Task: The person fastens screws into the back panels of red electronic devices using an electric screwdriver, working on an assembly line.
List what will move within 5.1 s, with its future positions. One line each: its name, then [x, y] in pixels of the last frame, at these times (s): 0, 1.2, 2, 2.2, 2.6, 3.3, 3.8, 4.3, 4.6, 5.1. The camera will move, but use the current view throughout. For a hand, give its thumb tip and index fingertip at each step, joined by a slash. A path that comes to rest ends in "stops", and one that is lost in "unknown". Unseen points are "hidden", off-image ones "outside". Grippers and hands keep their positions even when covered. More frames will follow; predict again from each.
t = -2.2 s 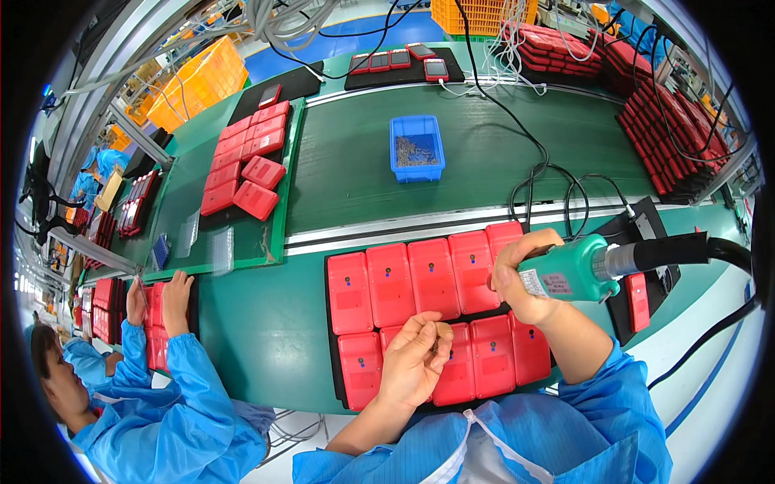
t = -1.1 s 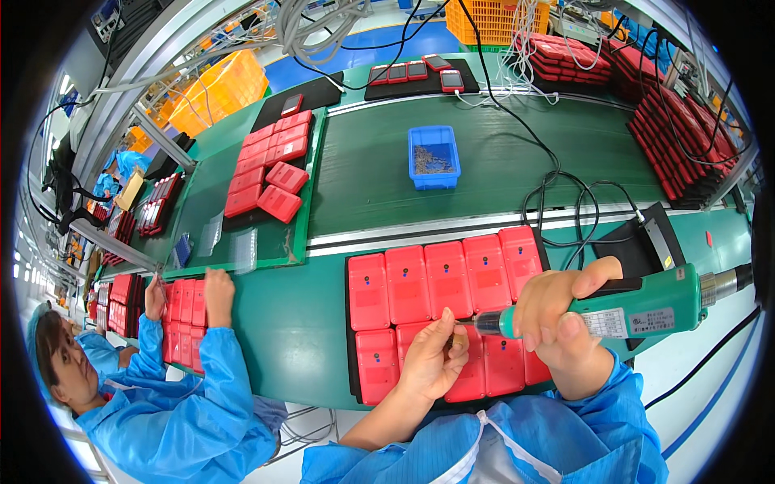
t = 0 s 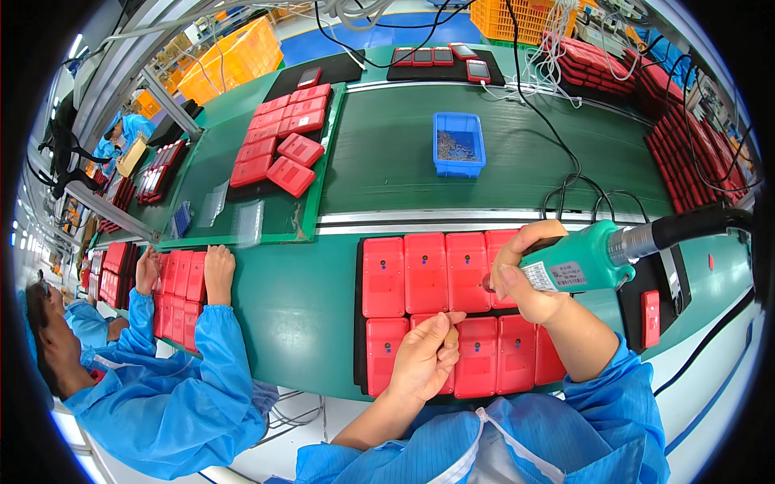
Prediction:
green electric screwdriver: [572, 263] [555, 246] [572, 301] [614, 324] [611, 337] [604, 330] [546, 258] [513, 256] [505, 240] [488, 238]
bunch of small screws: hidden hidden hidden hidden [436, 345] [423, 351] [413, 354] [405, 368] [403, 367] hidden
left hand: [436, 314]/[460, 316] [438, 318]/[452, 307] [423, 305]/[440, 299] [432, 309]/[445, 320] [428, 312]/[442, 323] [439, 319]/[452, 324] [407, 337]/[418, 327] [392, 337]/[407, 345] [389, 336]/[404, 345] [387, 321]/[401, 334]
right hand: [496, 270]/[515, 241] [489, 254]/[503, 250] [519, 314]/[541, 283] [528, 334]/[554, 298] [538, 348]/[570, 311] [562, 345]/[575, 293] [475, 269]/[494, 232] [441, 274]/[453, 245] [435, 263]/[450, 239] [431, 256]/[440, 242]

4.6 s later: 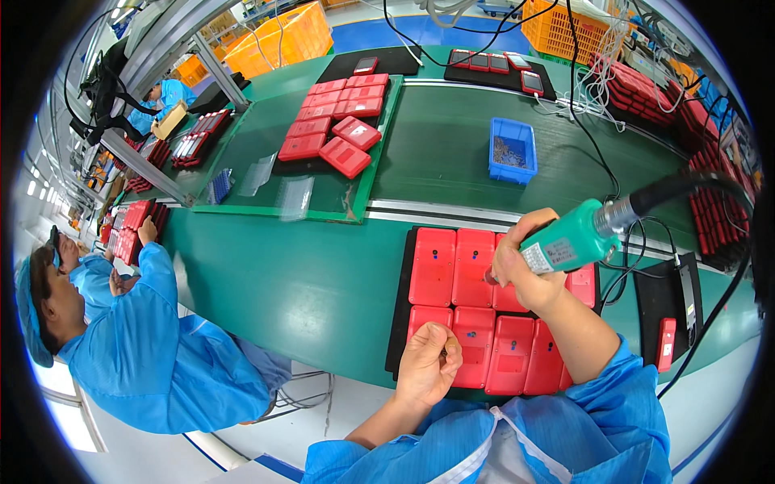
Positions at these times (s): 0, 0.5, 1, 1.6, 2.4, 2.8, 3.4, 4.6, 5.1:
green electric screwdriver: [564, 242] [548, 239] [619, 325] [635, 346] [632, 350] [590, 281] [511, 233] [504, 233] [467, 219]
bunch of small screws: [443, 356] hidden hidden hidden hidden [430, 343] [402, 354] stops
left hand: [434, 324]/[448, 334] [434, 308]/[446, 323] [437, 302]/[455, 321] [440, 307]/[457, 327] [450, 321]/[462, 333] [417, 321]/[435, 314] [388, 331]/[402, 329] [393, 327]/[407, 323] [388, 327]/[403, 329]
right hand: [498, 255]/[515, 234] [494, 249]/[504, 237] [544, 328]/[573, 295] [556, 349]/[587, 321] [557, 360]/[582, 325] [515, 287]/[540, 251] [445, 252]/[457, 225] [439, 252]/[450, 226] [415, 247]/[423, 232]

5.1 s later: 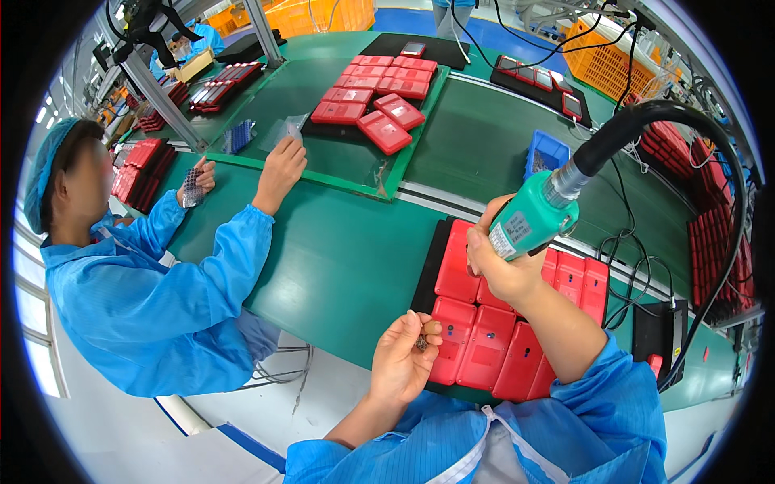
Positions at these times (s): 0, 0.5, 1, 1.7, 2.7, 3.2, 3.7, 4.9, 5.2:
green electric screwdriver: [528, 219] [613, 285] [654, 351] [673, 362] [640, 358] [627, 362] [570, 388] [547, 402] [550, 396]
bunch of small screws: [421, 341] [423, 348] hidden hidden hidden hidden [390, 376] hidden hidden
left hand: [411, 314]/[426, 318] [413, 313]/[438, 322] [429, 323]/[445, 318] [446, 337]/[456, 347] [481, 369]/[470, 366] [458, 366]/[450, 362] [382, 361]/[390, 354] [422, 371]/[439, 373] [424, 370]/[443, 368]
right hand: [470, 236]/[482, 222] [551, 275]/[575, 249] [611, 349]/[633, 317] [646, 365]/[658, 326] [579, 378]/[604, 339] [569, 373]/[593, 338] [489, 393]/[512, 363] [465, 396]/[480, 380] [470, 397]/[481, 378]

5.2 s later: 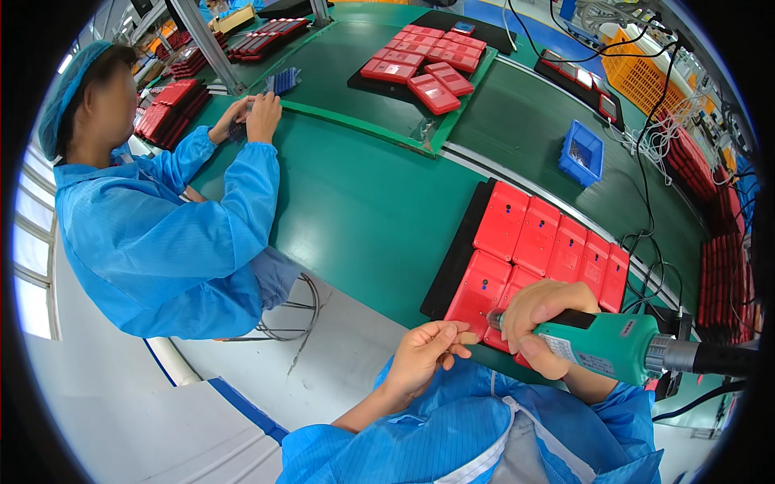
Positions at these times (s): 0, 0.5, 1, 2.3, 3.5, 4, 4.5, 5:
green electric screwdriver: [593, 341] [588, 337] [581, 325] [688, 342] [649, 395] [669, 403] [632, 367] [624, 366]
left hand: [451, 325]/[467, 328] [451, 326]/[467, 327] [451, 326]/[468, 326] [492, 305]/[504, 321] [495, 330]/[509, 342] [493, 362]/[508, 363] [466, 355]/[476, 369] [471, 356]/[487, 365]
right hand: [512, 342]/[531, 315] [508, 338]/[528, 308] [508, 313]/[524, 293] [660, 343]/[671, 315] [617, 393]/[639, 366] [648, 395]/[666, 371] [571, 354]/[604, 331] [565, 347]/[591, 327]

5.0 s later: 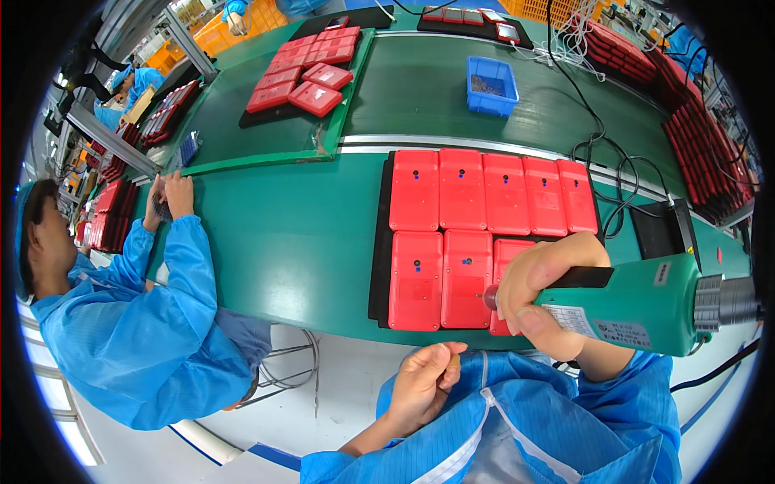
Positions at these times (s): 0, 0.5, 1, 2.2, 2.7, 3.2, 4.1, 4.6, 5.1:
green electric screwdriver: [612, 305] [594, 286] [688, 340] [672, 404] [663, 329] [652, 325] [700, 339] [706, 371] [711, 364]
bunch of small screws: hidden hidden [456, 359] [498, 361] [494, 372] [502, 359] [503, 367] [520, 337] [534, 347]
left hand: [439, 345]/[463, 348] [438, 341]/[456, 334] [442, 323]/[466, 333] [490, 327]/[513, 339] [492, 347]/[509, 349] [498, 328]/[521, 339] [501, 344]/[519, 342] [522, 305]/[542, 311] [536, 317]/[555, 330]
right hand: [517, 308]/[536, 272] [490, 298]/[506, 281] [636, 350]/[663, 300] [627, 415]/[662, 380] [601, 328]/[631, 297] [579, 323]/[605, 297] [672, 340]/[684, 300] [680, 373]/[698, 337] [691, 371]/[703, 335]

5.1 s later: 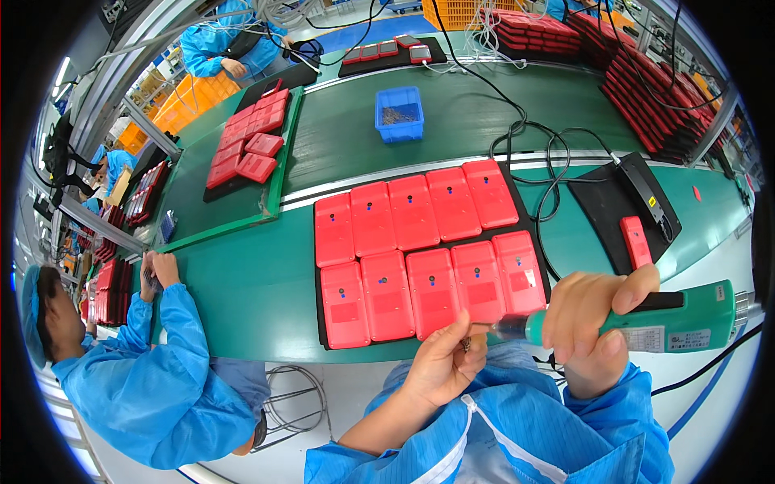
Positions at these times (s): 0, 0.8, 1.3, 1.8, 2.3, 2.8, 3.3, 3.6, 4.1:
green electric screwdriver: [648, 323] [604, 279] [594, 276] [644, 277] [662, 321] [669, 330] [656, 277] [650, 283] [647, 286]
bunch of small screws: [465, 345] [474, 363] [487, 354] [474, 366] [477, 351] [486, 356] [508, 351] [511, 345] [512, 343]
left hand: [460, 316]/[484, 325] [473, 333]/[492, 338] [482, 327]/[506, 331] [468, 337]/[484, 341] [467, 317]/[483, 331] [481, 317]/[498, 336] [506, 321]/[529, 331] [505, 313]/[531, 325] [504, 310]/[530, 321]
right hand: [611, 339]/[626, 291] [530, 293]/[550, 257] [509, 289]/[523, 270] [597, 275]/[612, 244] [613, 340]/[635, 294] [610, 356]/[637, 309] [602, 274]/[623, 248] [595, 283]/[620, 257] [590, 289]/[613, 262]

